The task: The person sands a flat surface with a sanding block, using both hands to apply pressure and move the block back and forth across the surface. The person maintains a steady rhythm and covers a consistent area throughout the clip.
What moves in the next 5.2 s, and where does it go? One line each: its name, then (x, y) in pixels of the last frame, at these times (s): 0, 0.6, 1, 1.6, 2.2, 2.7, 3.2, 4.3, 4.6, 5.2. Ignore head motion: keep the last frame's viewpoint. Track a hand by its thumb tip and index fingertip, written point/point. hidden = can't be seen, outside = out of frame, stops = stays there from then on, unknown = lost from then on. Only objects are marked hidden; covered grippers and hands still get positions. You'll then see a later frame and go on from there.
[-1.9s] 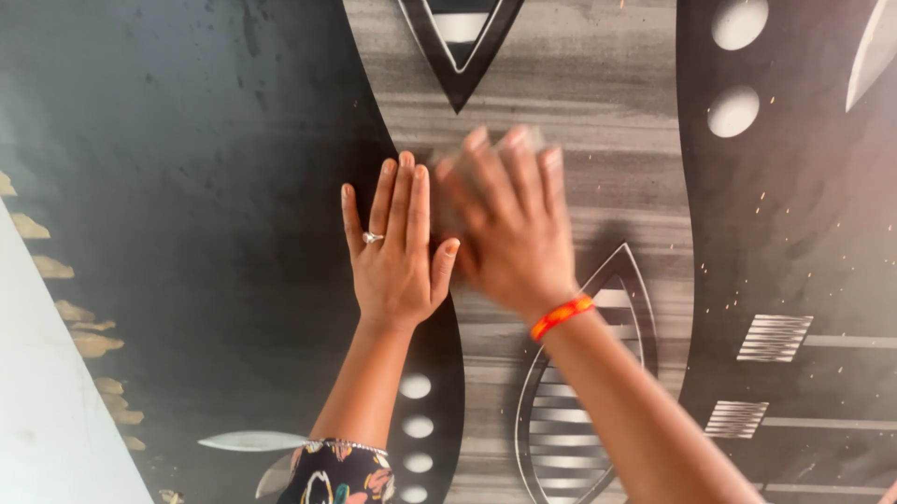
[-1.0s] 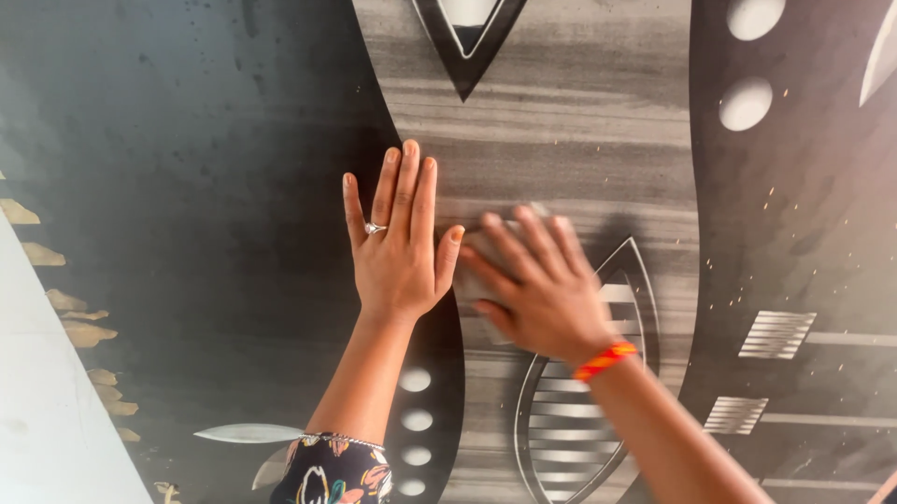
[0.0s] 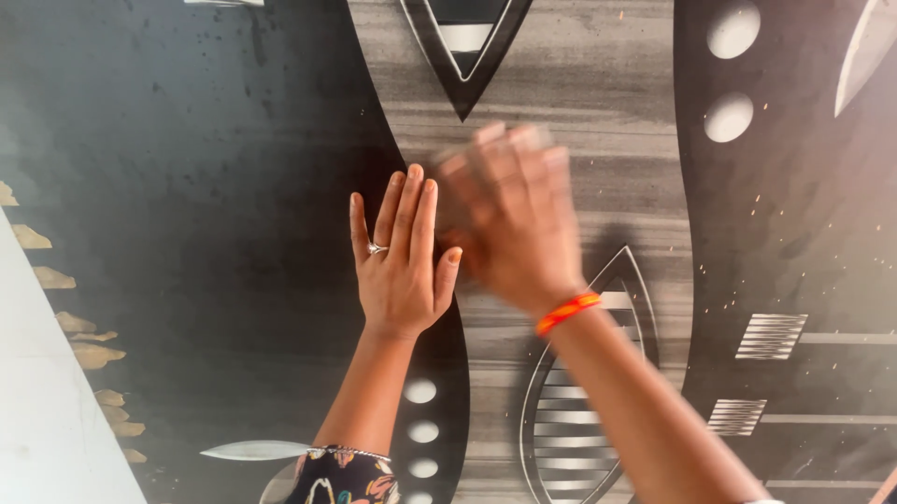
gray-beige sanding pad: (502, 196) (561, 179) (493, 213) (458, 212) (463, 231) (342, 185) (327, 247) (489, 226) (371, 230) (436, 285)
left hand: (453, 241)/(426, 180) (451, 244)/(428, 185) (477, 251)/(469, 196) (494, 228)/(488, 171) (503, 253)/(499, 194) (407, 196)/(373, 137) (379, 270)/(373, 207) (531, 251)/(540, 187) (422, 260)/(420, 195) (475, 312)/(497, 258)
right hand: (472, 232)/(473, 160) (501, 197)/(519, 120) (505, 261)/(525, 168) (544, 227)/(553, 166) (555, 223)/(552, 169) (554, 224)/(552, 168) (555, 223)/(554, 168) (568, 224)/(561, 170) (572, 223)/(560, 172) (580, 222)/(566, 179)

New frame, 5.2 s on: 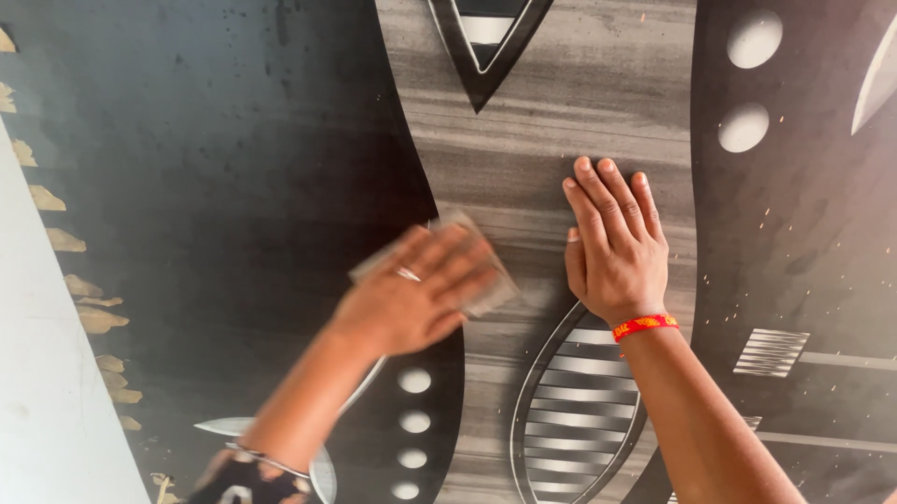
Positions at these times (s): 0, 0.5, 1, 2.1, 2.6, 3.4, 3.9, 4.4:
gray-beige sanding pad: (436, 277) (492, 252) (453, 178) (442, 292) (515, 200) (661, 221) (619, 234) (554, 265)
left hand: (472, 307)/(498, 255) (533, 285)/(547, 227) (500, 201)/(486, 133) (476, 329)/(506, 279) (551, 211)/(536, 139) (484, 234)/(491, 179) (481, 232)/(477, 175) (480, 237)/(449, 167)
right hand: (582, 225)/(571, 181) (559, 237)/(586, 176) (536, 259)/(585, 174) (579, 223)/(590, 180) (541, 254)/(560, 194) (621, 223)/(632, 191) (554, 245)/(562, 187) (504, 281)/(495, 221)

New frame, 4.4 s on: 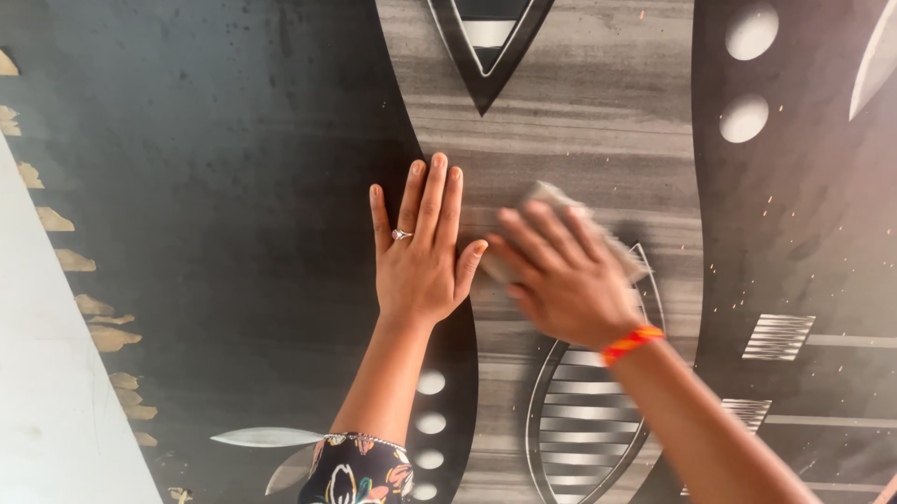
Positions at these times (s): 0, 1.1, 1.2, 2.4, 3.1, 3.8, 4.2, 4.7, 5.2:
gray-beige sanding pad: (561, 262) (522, 141) (505, 203) (570, 121) (558, 141) (530, 135) (623, 192) (524, 222) (493, 163)
left hand: (487, 237)/(453, 169) (483, 234)/(433, 165) (480, 238)/(431, 163) (475, 235)/(436, 171) stops
right hand: (511, 279)/(500, 221) (462, 182)/(456, 103) (461, 239)/(441, 171) (508, 152)/(525, 75) (501, 173)/(513, 101) (476, 173)/(473, 96) (553, 222)/(549, 161) (477, 253)/(453, 198) (446, 196)/(433, 126)

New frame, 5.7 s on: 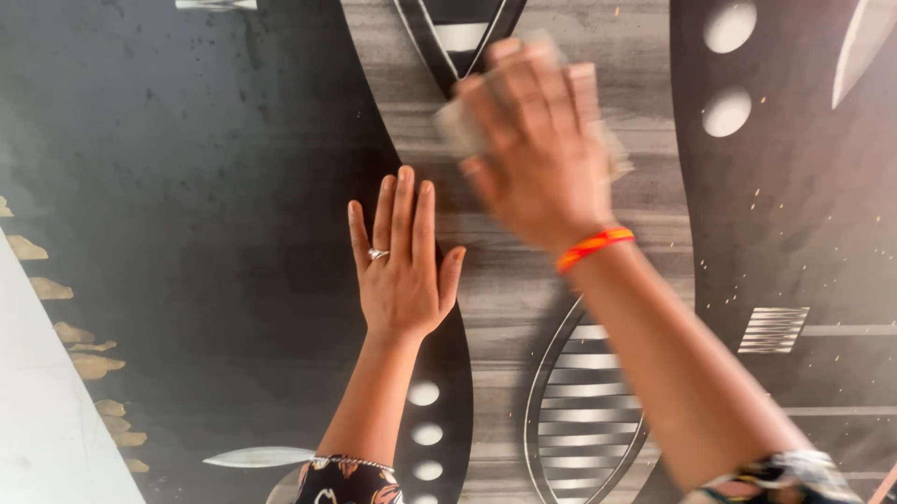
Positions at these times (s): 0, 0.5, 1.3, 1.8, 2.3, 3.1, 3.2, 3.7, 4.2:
gray-beige sanding pad: (533, 129) (601, 167) (545, 141) (582, 180) (471, 207) (358, 212) (363, 147) (370, 227) (464, 251)
left hand: (456, 242)/(423, 183) (458, 244)/(424, 185) (461, 251)/(431, 188) (466, 254)/(435, 192) (469, 275)/(458, 215) (394, 228)/(391, 167) (406, 186)/(395, 117) (396, 253)/(407, 195) (474, 272)/(498, 214)
right hand: (475, 172)/(472, 98) (524, 196)/(526, 126) (491, 172)/(497, 96) (515, 210)/(519, 143) (502, 250)/(493, 171) (568, 215)/(570, 159) stops

